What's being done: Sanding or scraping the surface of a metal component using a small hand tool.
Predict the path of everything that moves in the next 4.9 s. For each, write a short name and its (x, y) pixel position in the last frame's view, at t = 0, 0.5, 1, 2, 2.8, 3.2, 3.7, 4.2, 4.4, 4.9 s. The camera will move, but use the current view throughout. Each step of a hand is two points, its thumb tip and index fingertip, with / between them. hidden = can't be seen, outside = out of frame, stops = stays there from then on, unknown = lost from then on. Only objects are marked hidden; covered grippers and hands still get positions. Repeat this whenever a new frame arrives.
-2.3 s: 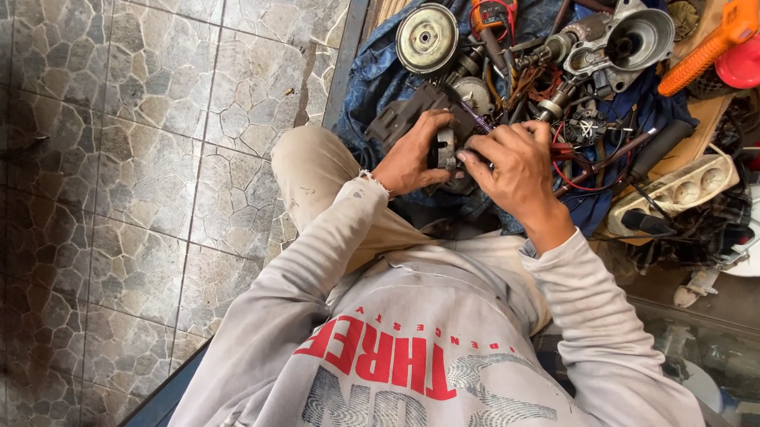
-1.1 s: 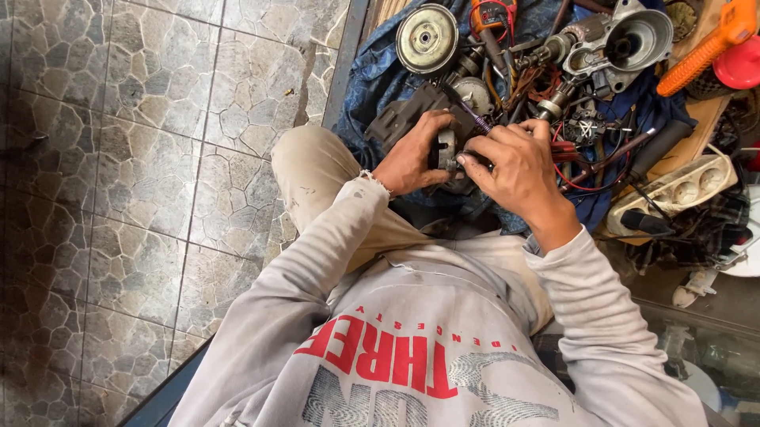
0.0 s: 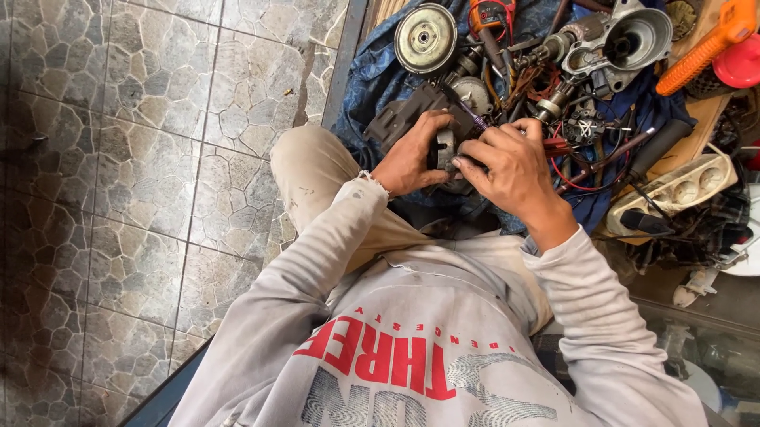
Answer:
red-handled scraping tool: (555, 146) (556, 144) (555, 122) (553, 155) (555, 152) (558, 150) (556, 148) stops

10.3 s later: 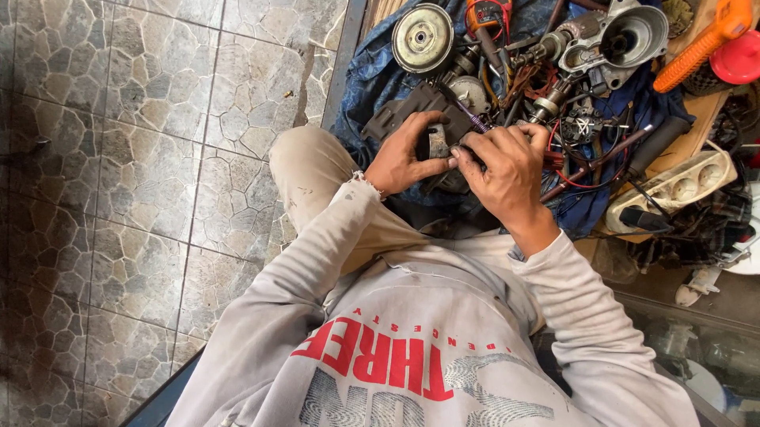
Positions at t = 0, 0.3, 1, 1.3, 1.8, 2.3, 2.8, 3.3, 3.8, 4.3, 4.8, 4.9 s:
round metal ring component: (436, 144) (436, 143) (436, 142) (436, 143) (437, 145) (439, 148) (442, 146) (443, 149) (442, 147) (441, 149) (449, 153) (450, 155)
red-handled scraping tool: (552, 158) (555, 158) (553, 157) (552, 158) (550, 158) (553, 158) (553, 161) (553, 158) (551, 153) (549, 157) (472, 149) (472, 150)
left hand: (454, 163)/(446, 116) (453, 164)/(445, 117) (453, 163)/(444, 116) (454, 165)/(445, 118) (455, 164)/(446, 117) (455, 179)/(446, 114) (457, 160)/(448, 114) (457, 171)/(451, 115) stops
right hand: (454, 147)/(464, 141) (453, 151)/(464, 146) (451, 151)/(464, 149) (454, 147)/(465, 140) (451, 146)/(461, 142) (452, 148)/(463, 141) (457, 141)/(466, 134) (460, 139)/(469, 133) (457, 138)/(468, 133) (459, 137)/(467, 133) (467, 153)/(471, 143) (471, 157)/(474, 147)

